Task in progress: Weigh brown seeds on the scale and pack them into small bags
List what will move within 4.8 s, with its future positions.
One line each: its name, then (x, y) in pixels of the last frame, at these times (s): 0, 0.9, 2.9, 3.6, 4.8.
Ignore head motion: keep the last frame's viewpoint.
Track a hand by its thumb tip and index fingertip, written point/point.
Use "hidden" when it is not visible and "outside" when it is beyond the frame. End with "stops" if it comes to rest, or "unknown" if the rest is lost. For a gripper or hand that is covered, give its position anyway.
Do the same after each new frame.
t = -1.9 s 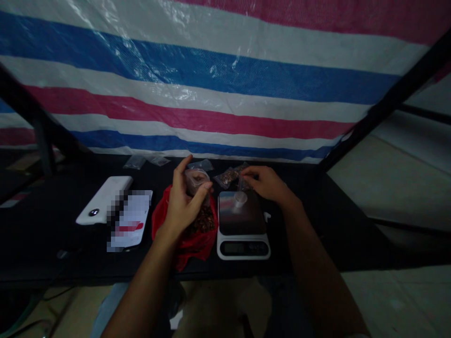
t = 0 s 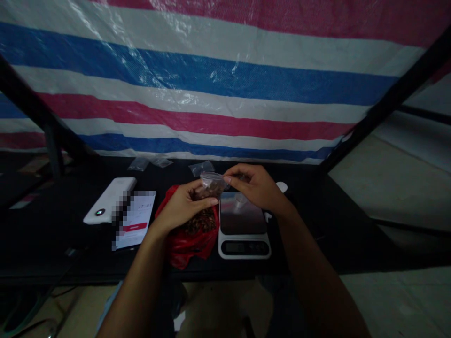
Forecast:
small clear zip bag of seeds: (210, 186) (182, 180) (217, 181) stops
left hand: (220, 198)/(219, 188) (198, 181)/(192, 178) (212, 182)/(211, 173) (213, 184)/(214, 181) (211, 194)/(210, 168)
right hand: (225, 178)/(221, 179) (195, 218)/(191, 221) (196, 217)/(188, 222) (221, 201)/(215, 208) unknown

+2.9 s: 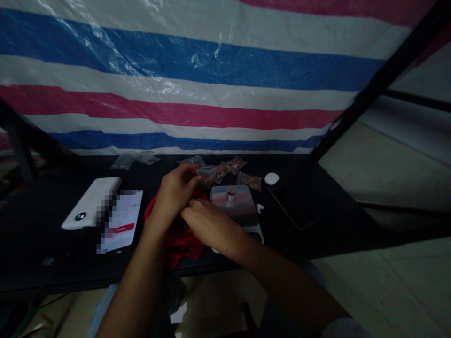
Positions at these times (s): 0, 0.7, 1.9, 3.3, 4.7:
left hand: (201, 176)/(200, 168) (202, 179)/(204, 176) (201, 189)/(198, 162) (176, 183)/(184, 180) (185, 210)/(194, 204)
right hand: (185, 214)/(177, 220) (210, 196)/(205, 203) unknown

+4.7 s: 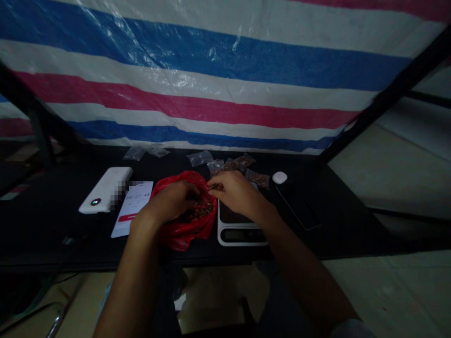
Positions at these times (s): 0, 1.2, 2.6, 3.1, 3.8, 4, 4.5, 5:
left hand: (193, 203)/(201, 198) (198, 202)/(204, 199) (196, 196)/(203, 197) (185, 199)/(196, 198) (186, 198)/(197, 197) (194, 194)/(202, 194) (239, 182)/(246, 186) (247, 186)/(256, 183)
right hand: (210, 191)/(204, 193) (242, 186)/(237, 189) (249, 181)/(245, 184) (213, 195)/(212, 195) (211, 192)/(207, 192) (234, 182)/(231, 182) (254, 170)/(252, 170) (265, 187)/(261, 190)

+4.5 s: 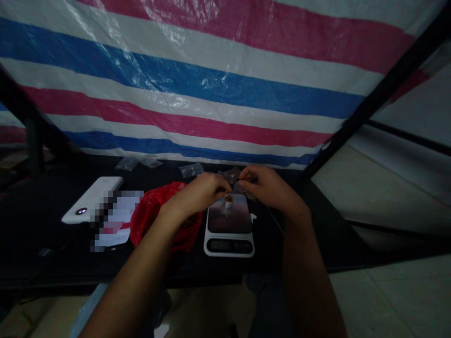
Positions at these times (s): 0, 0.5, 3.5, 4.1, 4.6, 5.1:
left hand: (225, 194)/(232, 198) (233, 198)/(242, 196) (162, 209)/(171, 209) (170, 219)/(182, 215) (173, 219)/(179, 220) (175, 213)/(181, 213)
right hand: (239, 183)/(237, 183) (250, 199)/(246, 202) (198, 228)/(194, 235) (178, 221)/(176, 218) (185, 215)/(180, 217) (221, 195)/(215, 193)

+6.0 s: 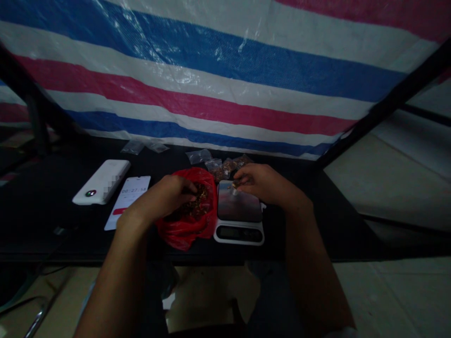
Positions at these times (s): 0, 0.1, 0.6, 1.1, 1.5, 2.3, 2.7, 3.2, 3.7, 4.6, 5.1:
left hand: (193, 197)/(199, 196) (198, 194)/(203, 193) (235, 184)/(240, 183) (243, 183)/(250, 183) (240, 181)/(249, 168) (234, 181)/(247, 161) (236, 181)/(246, 164) (234, 180)/(245, 165) (228, 188)/(233, 180) (237, 180)/(241, 169) (220, 184)/(227, 183)
right hand: (240, 187)/(232, 184) (239, 186)/(232, 181) (249, 185)/(243, 185) (252, 181)/(247, 184) (248, 182)/(241, 184) (249, 195)/(245, 196) (249, 183)/(243, 184) (246, 176)/(239, 178) (235, 178)/(233, 183) (245, 179)/(241, 183) (252, 183)/(250, 186)

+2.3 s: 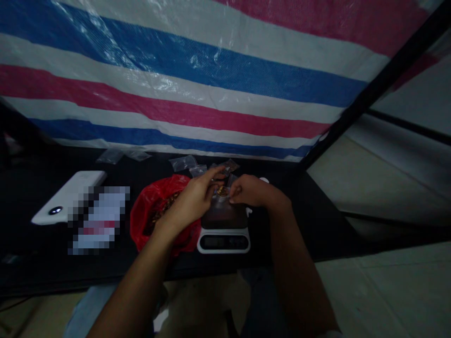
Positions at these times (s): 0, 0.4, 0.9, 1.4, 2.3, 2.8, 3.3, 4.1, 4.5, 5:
left hand: (217, 188)/(229, 167) (218, 188)/(228, 169) (216, 187)/(227, 170) (212, 195)/(217, 186) (219, 187)/(224, 175) (202, 192)/(210, 190) (190, 207)/(197, 206) (211, 192)/(214, 194) (219, 195)/(222, 194) (219, 196)/(222, 192)
right hand: (234, 201)/(230, 202) (231, 189)/(226, 190) (229, 182)/(222, 184) (220, 184)/(218, 189) (228, 185)/(225, 189) (235, 188)/(234, 192) (240, 193)/(235, 194) (230, 188)/(225, 189) (231, 190)/(226, 191) (232, 190)/(228, 191)

